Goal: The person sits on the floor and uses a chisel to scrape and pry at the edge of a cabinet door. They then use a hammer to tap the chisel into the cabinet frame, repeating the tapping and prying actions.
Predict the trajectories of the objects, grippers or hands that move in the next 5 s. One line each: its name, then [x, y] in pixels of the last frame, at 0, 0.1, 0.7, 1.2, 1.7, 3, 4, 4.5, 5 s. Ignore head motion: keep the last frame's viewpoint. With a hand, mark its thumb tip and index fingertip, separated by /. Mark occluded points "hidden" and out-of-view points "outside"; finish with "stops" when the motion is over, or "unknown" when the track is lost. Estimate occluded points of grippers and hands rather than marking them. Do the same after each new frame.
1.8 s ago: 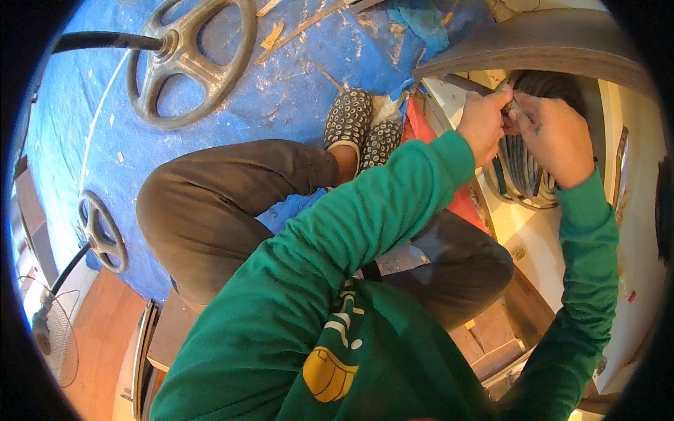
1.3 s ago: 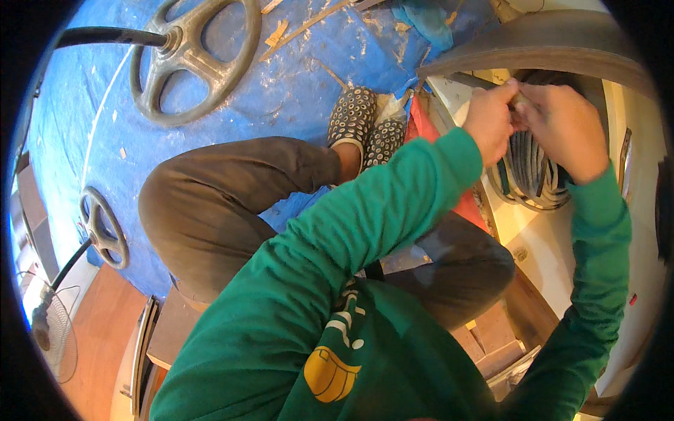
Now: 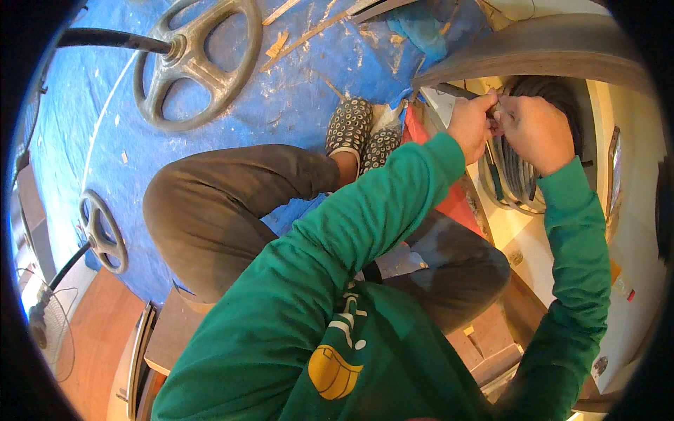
chisel with brass-collared handle: [491, 105] [492, 108] [501, 127] [502, 125] [492, 108] [491, 105] [486, 186] [486, 190] [480, 191]
left hand: [492, 92]/[500, 98] [492, 93]/[501, 99] [490, 130]/[496, 138] [456, 123]/[462, 124] [489, 92]/[498, 111] [482, 92]/[490, 106] [433, 81]/[419, 65] [427, 79]/[410, 62] [414, 83]/[399, 67]
right hand: [506, 114]/[509, 114] [506, 113]/[509, 115] [525, 147]/[524, 133] [525, 148]/[525, 128] [508, 121]/[507, 113] [497, 114]/[496, 111] [491, 212]/[481, 199] [490, 213]/[480, 200] [483, 212]/[476, 199]

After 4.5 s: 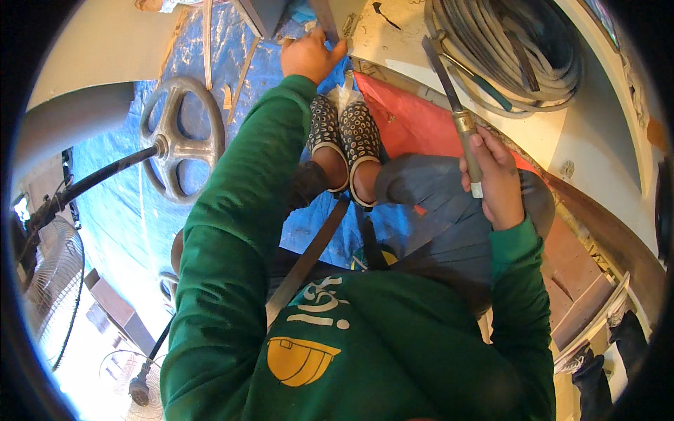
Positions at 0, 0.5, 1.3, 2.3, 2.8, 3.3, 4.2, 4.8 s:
chisel with brass-collared handle: [459, 112] [456, 116] [406, 47] [391, 32] [385, 30] [386, 34] [387, 34] [382, 49]
left hand: [345, 43]/[322, 41] [343, 54]/[323, 50] [380, 42]/[402, 48] [387, 25]/[405, 29] [385, 24]/[403, 26] [384, 27]/[400, 28] [385, 28]/[399, 27] [379, 49]/[395, 54]
right hand: [474, 135]/[464, 125] [469, 139]/[462, 127] [425, 52]/[417, 33] [417, 33]/[402, 14] [407, 31]/[391, 12] [399, 33]/[388, 18] [400, 35]/[391, 22] [409, 51]/[405, 38]

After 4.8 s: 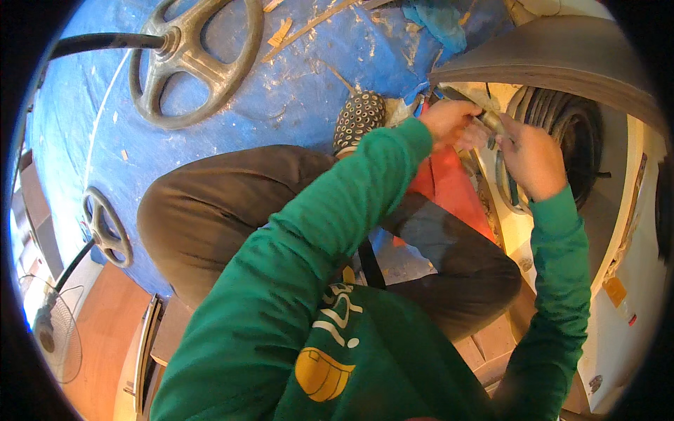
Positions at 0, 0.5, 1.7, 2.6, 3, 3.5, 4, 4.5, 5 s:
chisel with brass-collared handle: [484, 115] [509, 244] [536, 276] [537, 275] [539, 280] [542, 287] [538, 284] [540, 284] [539, 278]
left hand: [472, 105]/[478, 117] [458, 111]/[460, 101] [476, 69]/[449, 45] [416, 112]/[395, 100] outside outside outside [337, 319]/[305, 294] [295, 322]/[286, 296]
right hand: [507, 138]/[507, 122] [508, 275]/[515, 254] [517, 307]/[528, 281] [521, 303]/[525, 277] [523, 309]/[524, 287] [525, 307]/[524, 288] [523, 303]/[520, 287] [522, 305]/[520, 288] [522, 300]/[523, 281]

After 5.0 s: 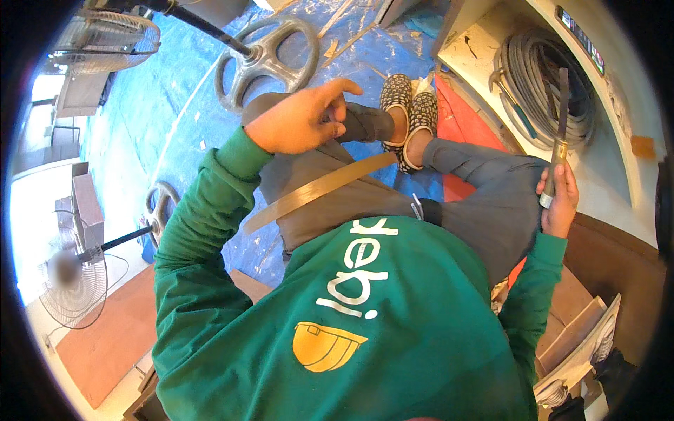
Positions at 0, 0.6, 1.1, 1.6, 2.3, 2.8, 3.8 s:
chisel with brass-collared handle: [560, 139] [557, 139] [556, 139] [555, 140] [535, 120] [476, 48] [475, 50]
brown edge-banding strip: [314, 188] [339, 167] [365, 142] [359, 143] [322, 127] [309, 97] [307, 103]
left hand: [356, 120]/[350, 114] [373, 171]/[367, 156] [364, 155]/[366, 134] [360, 157]/[356, 137] [317, 144]/[328, 114] [292, 119]/[298, 93] [297, 117]/[303, 93]
right hand: [559, 165]/[553, 155] [555, 164]/[550, 155] [555, 166]/[550, 154] [554, 166]/[550, 154] [502, 136]/[504, 133] [449, 46]/[456, 37] [450, 53]/[456, 46]

